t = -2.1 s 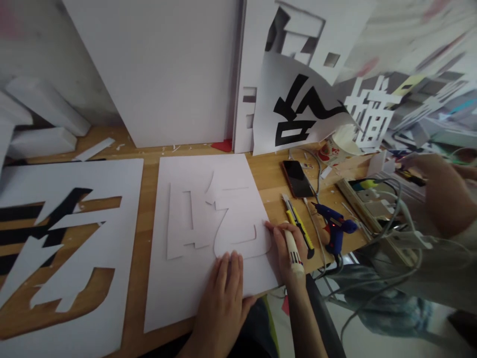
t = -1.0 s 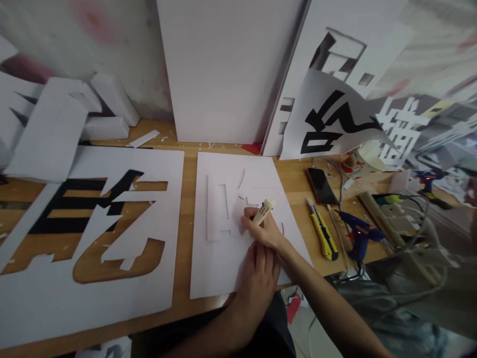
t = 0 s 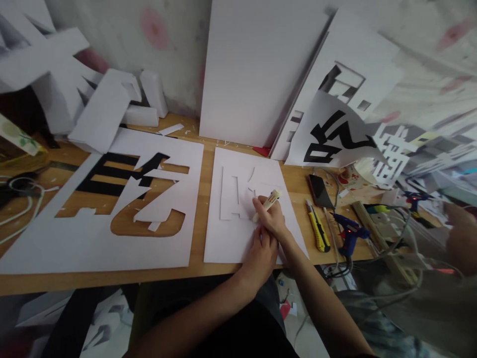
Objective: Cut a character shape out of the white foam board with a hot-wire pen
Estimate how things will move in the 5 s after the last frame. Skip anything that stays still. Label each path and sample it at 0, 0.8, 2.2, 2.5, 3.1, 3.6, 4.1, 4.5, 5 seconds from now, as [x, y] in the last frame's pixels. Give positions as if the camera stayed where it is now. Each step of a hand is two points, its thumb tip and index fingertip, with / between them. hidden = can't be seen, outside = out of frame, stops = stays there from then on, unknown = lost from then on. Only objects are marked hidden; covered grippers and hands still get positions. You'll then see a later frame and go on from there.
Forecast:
cream multicolor pen: [269, 202] [265, 206] [258, 203] [259, 200] [262, 196] [263, 195] [264, 192] [264, 192] [265, 196]
left hand: [273, 252]/[276, 233] [273, 252]/[273, 237] [275, 251]/[275, 237] [275, 250]/[275, 235] [274, 251]/[274, 235] [274, 251]/[276, 232] [275, 249]/[275, 232] [282, 269]/[273, 234] [287, 260]/[271, 231]
right hand: [253, 199]/[263, 212] [251, 205]/[261, 216] [246, 204]/[255, 215] [248, 200]/[256, 212] [251, 197]/[257, 208] [253, 195]/[258, 206] stops

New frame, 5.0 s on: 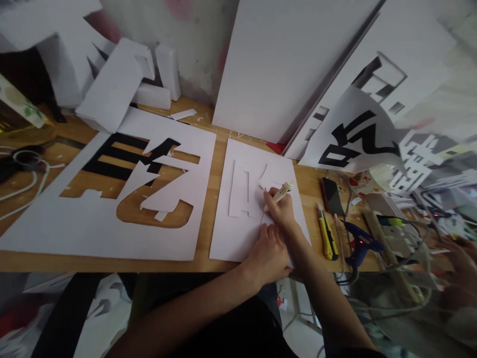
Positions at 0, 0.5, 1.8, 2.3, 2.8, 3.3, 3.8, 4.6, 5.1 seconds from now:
cream multicolor pen: [279, 196] [298, 191] [297, 191] [296, 192] [289, 189] [285, 194] [285, 195] [288, 193] [290, 187]
left hand: [294, 265]/[280, 233] [283, 247]/[280, 235] [273, 250]/[275, 233] [280, 234]/[273, 226] [279, 239]/[279, 227] [252, 197]/[264, 193] [262, 197]/[276, 197] [285, 235]/[292, 230] [280, 231]/[286, 225]
right hand: [265, 194]/[273, 204] [285, 182]/[290, 197] [282, 186]/[285, 199] [277, 188]/[283, 200] [269, 187]/[280, 197] [265, 192]/[277, 201] [265, 193]/[276, 201] [267, 192]/[278, 200] [272, 185]/[281, 194]

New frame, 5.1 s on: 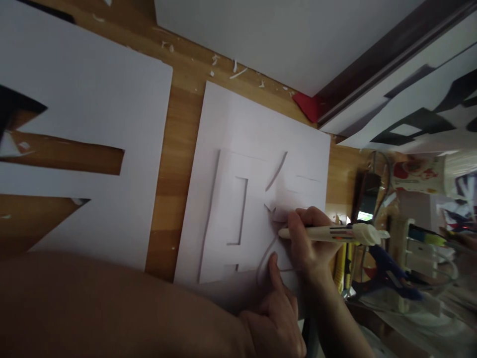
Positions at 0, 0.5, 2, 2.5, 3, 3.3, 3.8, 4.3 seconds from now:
cream multicolor pen: [328, 234] [333, 236] hidden [339, 253] [371, 303] [351, 340] [349, 326] [373, 346]
left hand: [285, 290]/[298, 284] [274, 285]/[279, 275] [282, 285]/[299, 292] [276, 294]/[298, 286] [276, 295]/[283, 265] [291, 294]/[287, 271] [286, 271]/[296, 256] [280, 261]/[292, 251]

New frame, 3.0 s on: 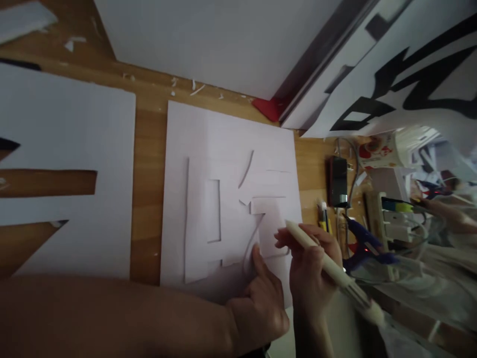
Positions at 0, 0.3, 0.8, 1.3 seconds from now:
cream multicolor pen: [330, 266] [327, 306] [330, 296] [348, 308]
left hand: [264, 284]/[269, 254] [274, 278]/[270, 258] [265, 256]/[274, 242] [260, 249]/[272, 238]
right hand: [312, 245]/[299, 232] [310, 265]/[309, 260] [319, 262]/[306, 256] [346, 281]/[325, 254]

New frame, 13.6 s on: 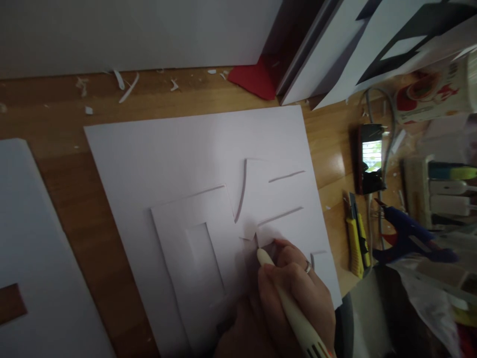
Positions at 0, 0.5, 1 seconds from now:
cream multicolor pen: [292, 310] [294, 311] [323, 321]
right hand: [269, 264]/[265, 273] [269, 262]/[266, 271] [283, 276]/[288, 289]

